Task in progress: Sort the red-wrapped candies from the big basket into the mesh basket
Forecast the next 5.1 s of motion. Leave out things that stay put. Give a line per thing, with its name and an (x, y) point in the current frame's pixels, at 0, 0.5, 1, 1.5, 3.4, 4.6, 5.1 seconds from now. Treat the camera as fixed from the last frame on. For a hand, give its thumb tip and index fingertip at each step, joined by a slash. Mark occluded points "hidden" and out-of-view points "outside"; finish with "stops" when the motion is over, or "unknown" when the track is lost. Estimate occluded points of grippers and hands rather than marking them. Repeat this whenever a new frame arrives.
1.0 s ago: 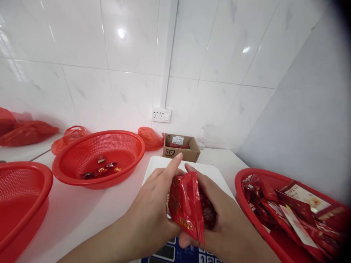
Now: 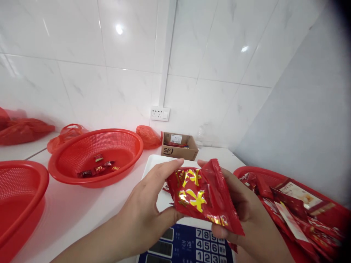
red packet with gold characters: (202, 196) (190, 181) (192, 181) (198, 193) hidden hidden hidden
red packet with white dots: (219, 215) (228, 221) (229, 215) hidden (202, 205) (198, 204) (203, 199)
left hand: (185, 204)/(187, 159) (178, 191)/(181, 152) (172, 177)/(177, 165) (168, 171)/(162, 147) (197, 210)/(208, 223) (200, 211)/(204, 226) (188, 187)/(197, 221)
right hand: (213, 235)/(194, 165) (210, 181)/(206, 193) (214, 176)/(212, 190) (209, 177)/(209, 189) unknown

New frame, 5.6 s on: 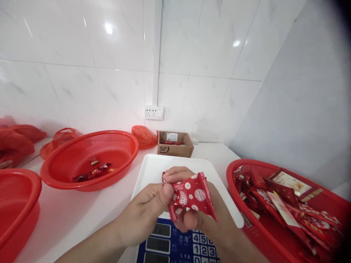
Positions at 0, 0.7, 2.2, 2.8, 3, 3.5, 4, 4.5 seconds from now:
red packet with white dots: (190, 198) (176, 186) (175, 184) (180, 177) (177, 179) (178, 183) (179, 190) (179, 182)
left hand: (174, 182)/(182, 229) (185, 193)/(177, 176) (178, 188)/(167, 163) (173, 185)/(168, 155) (172, 184)/(174, 167) (176, 190)/(178, 186) (179, 196)/(184, 194) (181, 196)/(187, 193)
right hand: (180, 221)/(169, 184) (170, 194)/(173, 198) (174, 190)/(169, 187) (178, 183)/(178, 157) (175, 189)/(172, 174) (179, 192)/(175, 180) (179, 197)/(174, 184) (178, 191)/(172, 173)

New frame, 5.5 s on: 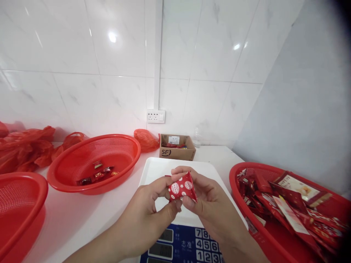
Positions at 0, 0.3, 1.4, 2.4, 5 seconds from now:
red packet with white dots: (181, 188) (179, 188) (165, 192) (169, 204) (182, 205)
left hand: (183, 198)/(193, 189) (168, 189)/(176, 176) (168, 178)/(153, 151) (135, 152)/(150, 154) (117, 204)/(130, 179)
right hand: (181, 199)/(174, 177) (193, 214)/(178, 166) (182, 200)/(174, 211) (193, 201)/(189, 212) (242, 197)/(242, 190)

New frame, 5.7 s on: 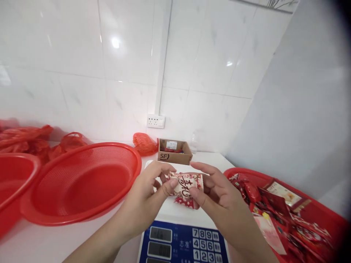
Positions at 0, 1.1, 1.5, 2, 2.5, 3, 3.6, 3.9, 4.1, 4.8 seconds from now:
cream packet with red floral border: (186, 186) (207, 184) (206, 187) (198, 182) (196, 190) (193, 189) (192, 187) (192, 181) stops
left hand: (177, 176)/(176, 176) (203, 176)/(208, 176) (207, 179)/(210, 192) (192, 171)/(197, 179) (188, 173)/(205, 173) (190, 174)/(206, 179) (196, 171)/(204, 178) (190, 166)/(199, 176) (188, 166)/(194, 187) (190, 167)/(198, 183)
right hand: (188, 182)/(186, 164) (226, 196)/(193, 175) (220, 181)/(196, 176) (205, 172)/(204, 185) (203, 176)/(207, 196) (200, 184)/(202, 198) (200, 184)/(205, 200) (200, 179)/(203, 194) stops

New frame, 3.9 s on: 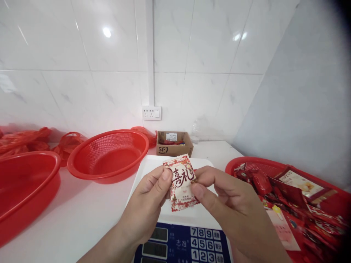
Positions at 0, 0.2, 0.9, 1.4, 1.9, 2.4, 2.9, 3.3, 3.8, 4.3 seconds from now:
cream packet with red floral border: (182, 182) (181, 182) (181, 182) (186, 187) (186, 178) (203, 177) (217, 201) (216, 209) (176, 191) (187, 196)
left hand: (174, 166)/(189, 177) (173, 167)/(182, 190) (174, 168)/(186, 186) (185, 179)/(193, 195) (184, 177)/(186, 186) (188, 206)/(194, 190) (197, 215)/(197, 186) (219, 226)/(219, 210) (175, 191)/(169, 161) (181, 198)/(178, 183)
right hand: (189, 181)/(193, 199) (187, 182)/(192, 199) (188, 183)/(191, 198) (192, 179)/(190, 192) (188, 172)/(188, 181) (205, 167)/(201, 169) (219, 154)/(210, 143) (241, 162)/(235, 150) (246, 162)/(234, 154) (250, 165)/(233, 158)

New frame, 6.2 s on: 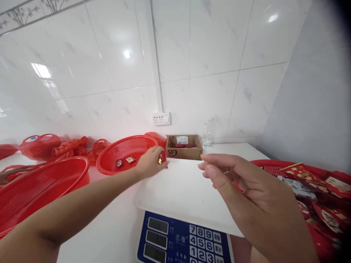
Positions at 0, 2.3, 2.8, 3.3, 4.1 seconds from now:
red packet with gold characters: (162, 157) (132, 162) stops
left hand: (167, 159)/(165, 153) (120, 214)/(126, 206) (144, 194)/(145, 191) (140, 188)/(141, 189) (134, 178)/(134, 179)

